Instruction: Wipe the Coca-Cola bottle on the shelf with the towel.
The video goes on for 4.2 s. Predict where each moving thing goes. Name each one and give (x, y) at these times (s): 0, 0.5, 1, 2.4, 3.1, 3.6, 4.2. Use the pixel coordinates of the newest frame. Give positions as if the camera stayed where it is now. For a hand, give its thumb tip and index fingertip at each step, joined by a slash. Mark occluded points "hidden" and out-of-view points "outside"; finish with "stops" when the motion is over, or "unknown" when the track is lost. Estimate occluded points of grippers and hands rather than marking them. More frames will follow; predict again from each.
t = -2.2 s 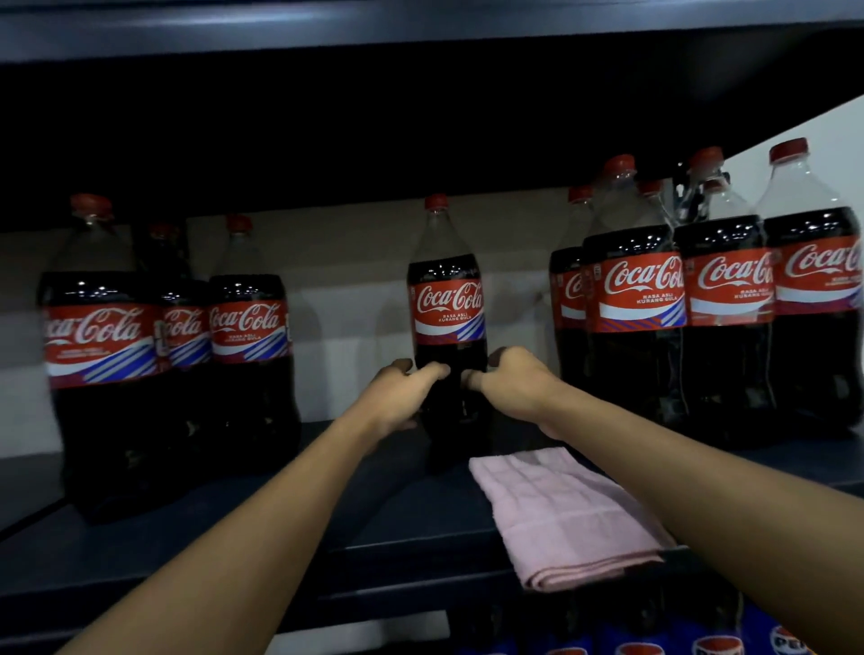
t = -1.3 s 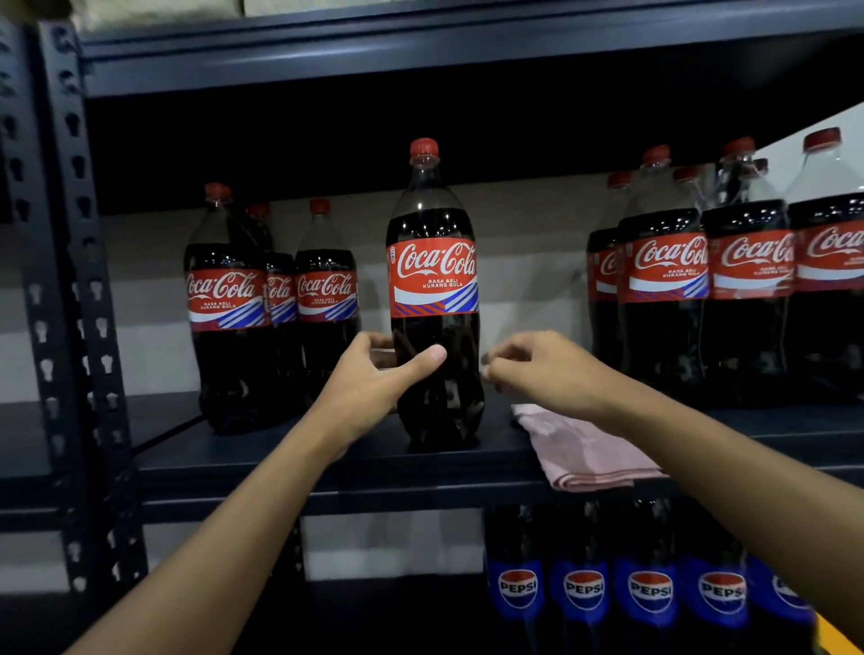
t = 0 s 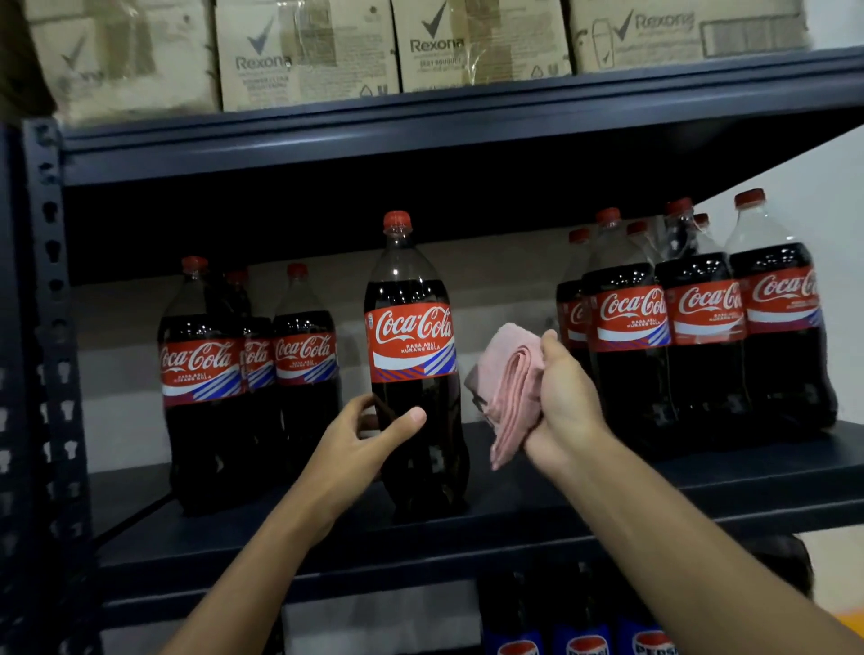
Coca-Cola bottle: (414, 371) (418, 363) (430, 377) (438, 368) (440, 369) (443, 356) (433, 361)
pink towel: (508, 389) (420, 384) (402, 267) (396, 268) (401, 274) (438, 397) (423, 312)
left hand: (427, 413)/(403, 395) (368, 352)/(430, 378) (381, 341)/(440, 340) (387, 344)/(439, 343) (388, 347)/(448, 342) (396, 348)/(455, 360) (391, 345)/(447, 352)
right hand: (540, 325)/(502, 342) (381, 455)/(394, 358) (387, 280)/(406, 220) (379, 230)/(385, 236) (398, 280)/(409, 241) (415, 450)/(409, 387) (412, 327)/(417, 265)

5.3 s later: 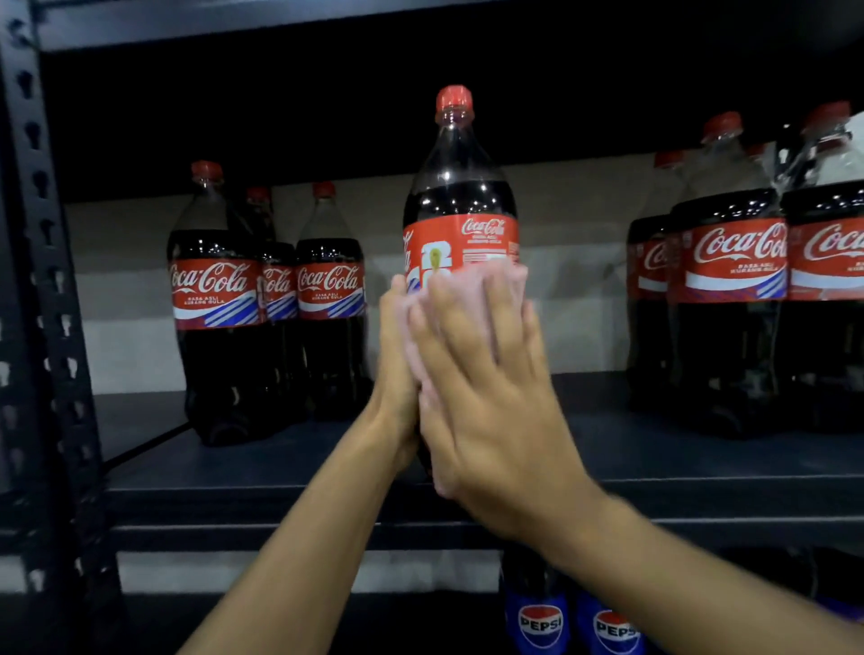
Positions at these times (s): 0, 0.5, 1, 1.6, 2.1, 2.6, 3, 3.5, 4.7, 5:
Coca-Cola bottle: (462, 290) (461, 300) (450, 295) (457, 298) (451, 293) (455, 301) (448, 290) (447, 300) (483, 278) (486, 284)
pink towel: (459, 317) (452, 196) (448, 357) (442, 195) (440, 320) (444, 209) (436, 321) hidden (562, 312) (600, 282)
left hand: (404, 282)/(473, 291) (423, 282)/(473, 307) (396, 283)/(473, 308) (397, 282)/(475, 298) (409, 287)/(477, 317) (399, 286)/(465, 295) (405, 290)/(483, 313) (395, 307)/(440, 292) (464, 260)/(556, 285) (477, 256)/(566, 276)
right hand: (440, 370)/(446, 329) (444, 181)/(438, 117) (426, 420)/(412, 341) (455, 184)/(451, 107) (418, 368)/(406, 298) (429, 250)/(418, 170) (419, 361)/(415, 295) unknown

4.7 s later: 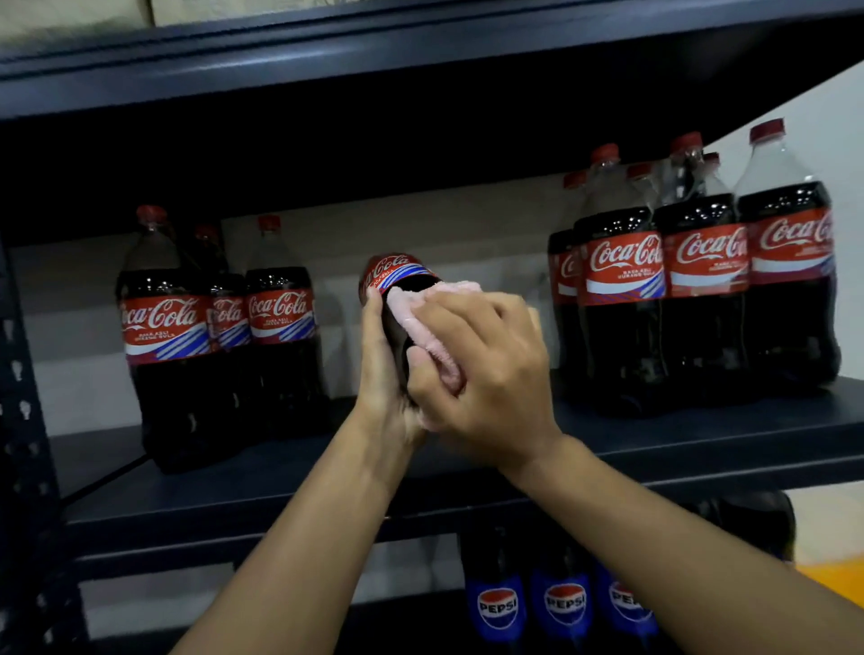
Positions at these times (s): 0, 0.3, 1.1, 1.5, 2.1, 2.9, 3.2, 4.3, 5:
Coca-Cola bottle: (405, 300) (407, 305) (387, 340) (371, 322) (377, 323) (264, 337) (257, 339) stops
Coca-Cola bottle: (622, 289) (622, 289) (622, 289) (622, 289) (622, 289) (622, 289) (622, 289) (622, 289) (593, 301)
pink towel: (432, 331) (446, 307) (517, 384) (543, 500) (543, 460) stops
left hand: (389, 285)/(466, 301) (399, 281)/(472, 294) (388, 315)/(418, 333) (391, 315)/(374, 321) (396, 369)/(371, 358) (260, 400)/(238, 393) (249, 404)/(226, 396) (444, 357)/(471, 337) (601, 327)/(568, 328)
right hand: (423, 332)/(418, 304) (432, 313)/(436, 287) (508, 360)/(513, 371) (486, 439)/(490, 448) (407, 397)/(411, 390) (274, 401)/(306, 399) (266, 400)/(297, 398) (483, 318)/(489, 306) (610, 347)/(640, 323)

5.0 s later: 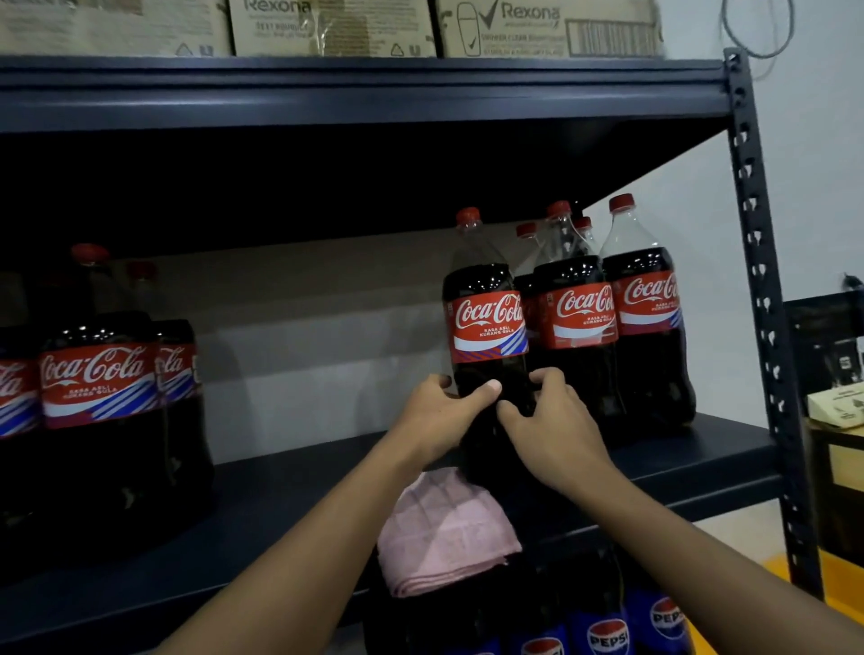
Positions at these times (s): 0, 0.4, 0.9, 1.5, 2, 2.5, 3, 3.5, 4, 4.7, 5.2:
Coca-Cola bottle: (489, 351) (401, 358) (293, 379) (286, 377) (298, 375) (320, 375) (346, 385) (349, 378) (342, 369) (314, 371) (318, 379)
pink towel: (443, 531) (443, 531) (443, 531) (413, 552) (419, 490) (255, 399) (251, 241) (269, 233) (299, 391) (286, 373) (259, 282)
left hand: (491, 380)/(463, 380) (398, 391)/(381, 390) (285, 428)/(252, 420) (270, 442)/(251, 431) (284, 443)/(262, 428) (217, 363)/(301, 384) (261, 357)/(331, 358) (265, 363)/(333, 360) (262, 368)/(332, 368) (241, 367)/(310, 362) (265, 361)/(322, 382)
right hand: (500, 400)/(528, 374) (402, 408)/(419, 402) (291, 443)/(317, 433) (322, 584)/(363, 486) (403, 439)/(379, 464) (222, 442)/(228, 352) (243, 207)/(263, 203) (235, 293)/(258, 260) (259, 453)/(261, 367) (254, 426)/(258, 340) (248, 271)/(256, 207)

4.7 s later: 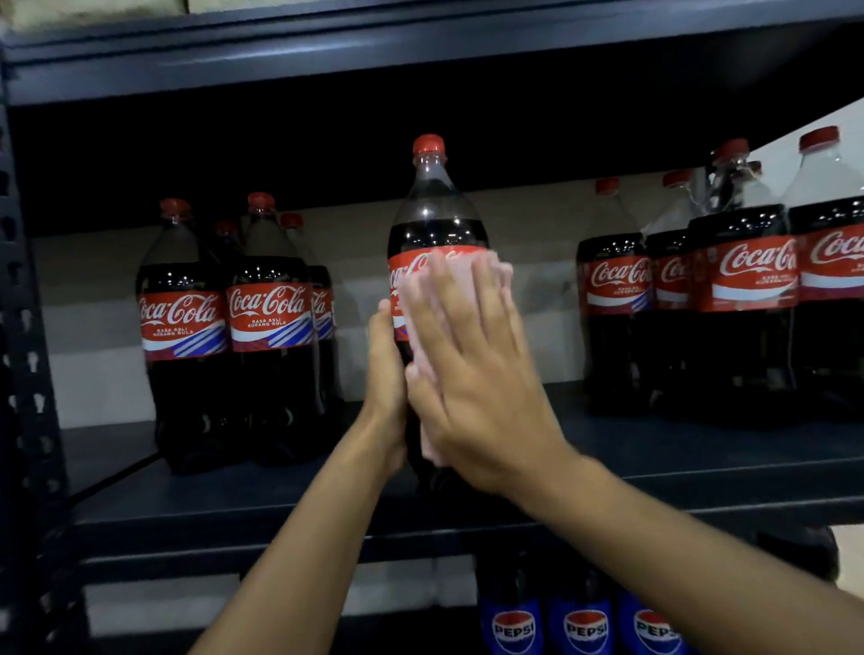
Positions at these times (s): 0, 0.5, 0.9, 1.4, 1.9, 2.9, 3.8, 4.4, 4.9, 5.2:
pink towel: (451, 311) (422, 220) (439, 298) (438, 220) (444, 345) (422, 375) (433, 376) (413, 237) (425, 307) (452, 258)
left hand: (394, 307)/(455, 307) (416, 302)/(462, 328) (389, 307)/(449, 310) (389, 292)/(456, 327) (387, 313)/(464, 325) (392, 319)/(449, 338) (393, 310)/(463, 330) (387, 307)/(446, 316) (382, 315)/(450, 316) (419, 308)/(469, 313)
right hand: (418, 359)/(422, 278) (415, 211)/(419, 148) (420, 341)/(422, 257) (431, 224)/(433, 152) (415, 405)/(408, 322) (407, 433)/(397, 374) (421, 448)/(403, 380) (407, 279)/(392, 219) (410, 349)/(396, 283) (448, 219)/(459, 172)

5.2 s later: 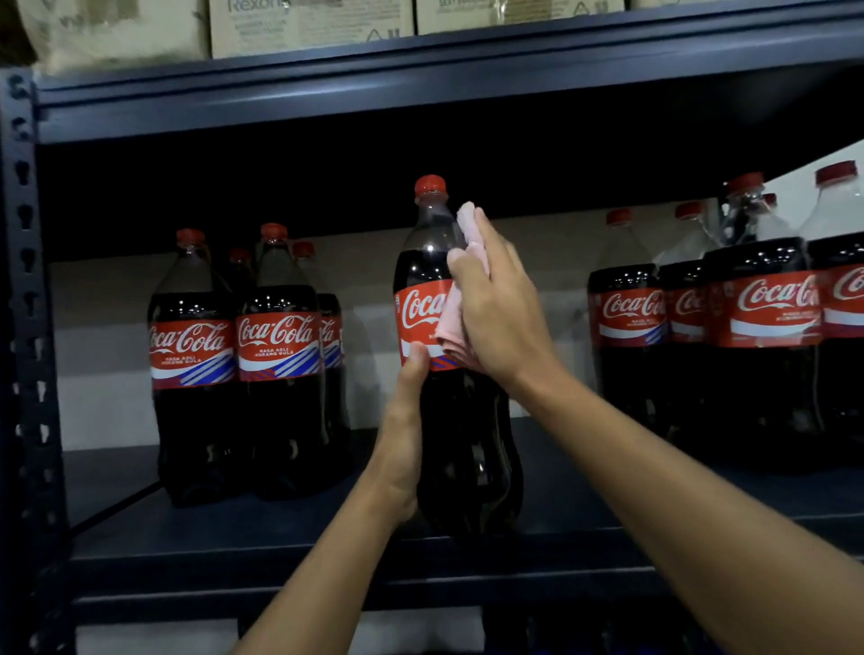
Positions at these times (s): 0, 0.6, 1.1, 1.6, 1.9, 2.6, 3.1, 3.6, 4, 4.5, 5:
Coca-Cola bottle: (451, 362) (487, 333) (496, 366) (449, 373) (442, 353) (434, 360) (394, 355) (380, 356) stops
pink towel: (462, 297) (584, 394) (610, 409) (625, 502) (648, 548) (650, 512) stops
left hand: (427, 342)/(478, 346) (459, 323)/(555, 351) (477, 326)/(559, 393) (461, 334)/(474, 367) (466, 341)/(452, 366) (440, 422)/(393, 414) (396, 429)/(368, 417) (404, 440)/(371, 426) (394, 450)/(375, 430) (537, 368)/(520, 359) (620, 370)/(576, 356)
right hand: (458, 254)/(469, 207) (528, 374)/(521, 344) (565, 360)/(546, 352) (574, 443)/(588, 455) (546, 490)/(554, 474) (441, 428)/(459, 417) (396, 408)/(425, 397) (383, 404)/(412, 398) (386, 409)/(414, 401) (567, 351)/(589, 330) (632, 376)/(661, 359)

